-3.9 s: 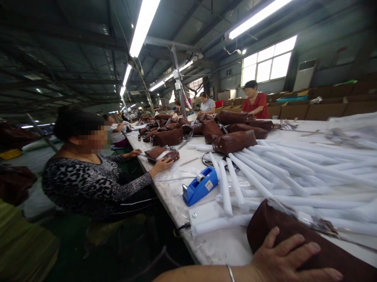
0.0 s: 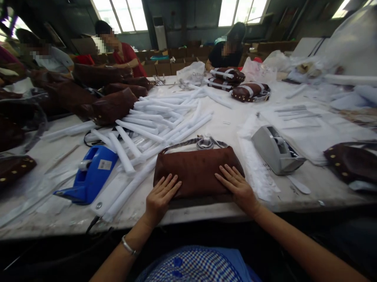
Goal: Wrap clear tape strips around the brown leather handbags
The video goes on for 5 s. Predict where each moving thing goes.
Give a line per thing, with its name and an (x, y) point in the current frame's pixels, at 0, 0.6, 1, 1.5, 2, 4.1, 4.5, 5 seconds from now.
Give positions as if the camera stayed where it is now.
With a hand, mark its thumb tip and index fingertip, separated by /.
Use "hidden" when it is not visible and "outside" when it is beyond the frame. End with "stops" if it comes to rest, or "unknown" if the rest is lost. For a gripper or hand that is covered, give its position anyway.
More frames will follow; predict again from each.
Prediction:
left hand: (171, 191)/(181, 181) (169, 193)/(184, 184) (167, 197)/(177, 189) (168, 195)/(175, 192) (187, 177)/(187, 162) (227, 223)/(223, 222) (201, 171)/(207, 158) (198, 171)/(210, 161)
right hand: (233, 181)/(218, 173) (221, 187)/(219, 159) (194, 185)/(189, 165) (193, 187)/(189, 165) (193, 190)/(189, 168) (185, 170)/(187, 150) (260, 147)/(250, 144) (288, 147)/(282, 148)

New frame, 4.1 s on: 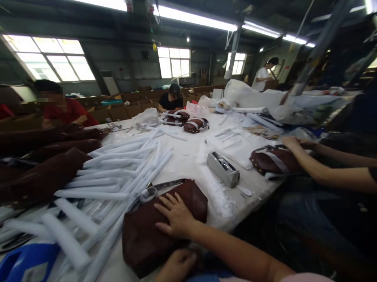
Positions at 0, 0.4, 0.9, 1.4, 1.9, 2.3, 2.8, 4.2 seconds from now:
black smartphone: hidden hidden (234, 165) (241, 159) (183, 205) (158, 236) (141, 245) (146, 224)
left hand: (204, 265)/(204, 264) (173, 217)/(174, 202) (170, 218)/(176, 204) (169, 217)/(174, 205) (169, 202)/(178, 191) (137, 239)/(162, 219) (107, 253)/(150, 220) (129, 237)/(137, 218)
right hand: (154, 226)/(153, 203) (206, 179)/(200, 177) (227, 165)/(225, 166) (242, 154)/(240, 156) (193, 197)/(184, 197) (168, 223)/(159, 227) (164, 238)/(147, 244) (163, 226)/(151, 225)

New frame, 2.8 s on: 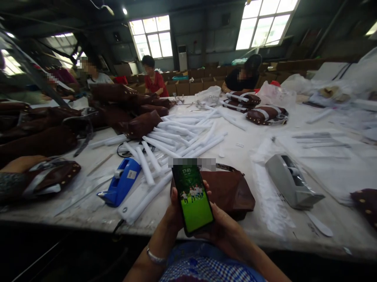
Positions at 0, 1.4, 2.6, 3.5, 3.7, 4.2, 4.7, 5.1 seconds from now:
black smartphone: (192, 197) (197, 185) stops
left hand: (173, 187)/(200, 184) (184, 186)/(190, 176) (201, 193)/(191, 178) (191, 187)/(190, 177) (196, 192)/(190, 177) (200, 197)/(190, 175) (191, 190)/(190, 174) (190, 190)/(190, 175)
right hand: (212, 204)/(196, 199) (212, 195)/(200, 188) (209, 199)/(202, 188) (209, 197)/(200, 188) stops

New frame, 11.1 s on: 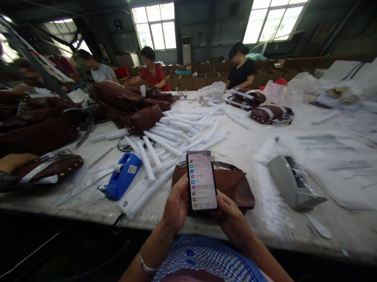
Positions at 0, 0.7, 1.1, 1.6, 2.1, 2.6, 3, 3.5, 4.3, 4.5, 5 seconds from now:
black smartphone: (201, 181) (202, 182) (202, 182) (202, 183) (200, 189) (199, 191) (198, 192) (199, 189) (199, 189) (201, 187) (204, 184)
left hand: (187, 177)/(194, 170) (187, 176)/(195, 168) (187, 176)/(194, 168) (187, 177)/(193, 168) (183, 169)/(189, 166) (187, 166)/(190, 166) (181, 165)/(186, 166) (182, 166)/(189, 167) (173, 162)/(189, 168) (184, 169)/(192, 169) (197, 179)/(200, 172)
right hand: (216, 194)/(205, 188) (216, 194)/(205, 188) (217, 195)/(205, 189) (217, 196)/(205, 189) (216, 201)/(203, 195) (216, 205)/(204, 196) (215, 202)/(204, 195) (216, 201)/(204, 194) (214, 203)/(204, 195) (216, 199)/(205, 192) (218, 197)/(208, 190)

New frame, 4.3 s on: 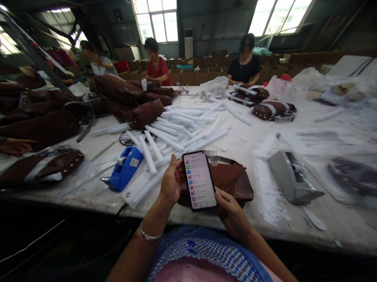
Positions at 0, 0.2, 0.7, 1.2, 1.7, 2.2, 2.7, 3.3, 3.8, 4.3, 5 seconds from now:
black smartphone: (200, 180) (202, 179) (205, 176) (205, 175) (206, 176) (205, 178) (203, 181) (213, 178) (220, 179) stops
left hand: (175, 154)/(190, 161) (186, 161)/(194, 162) (199, 171)/(201, 165) (192, 166)/(199, 167) (193, 166)/(199, 167) (191, 162)/(196, 163) (192, 158)/(192, 160) (203, 165)/(207, 163) (215, 175)/(216, 168) (217, 177)/(216, 168) (214, 175)/(215, 169)
right hand: (215, 193)/(204, 186) (217, 190)/(206, 184) (219, 188)/(209, 182) (219, 188)/(209, 181) (220, 187)/(210, 181) (220, 189)/(209, 182) (218, 192)/(207, 185) (228, 191)/(218, 184) (235, 194)/(225, 185) stops

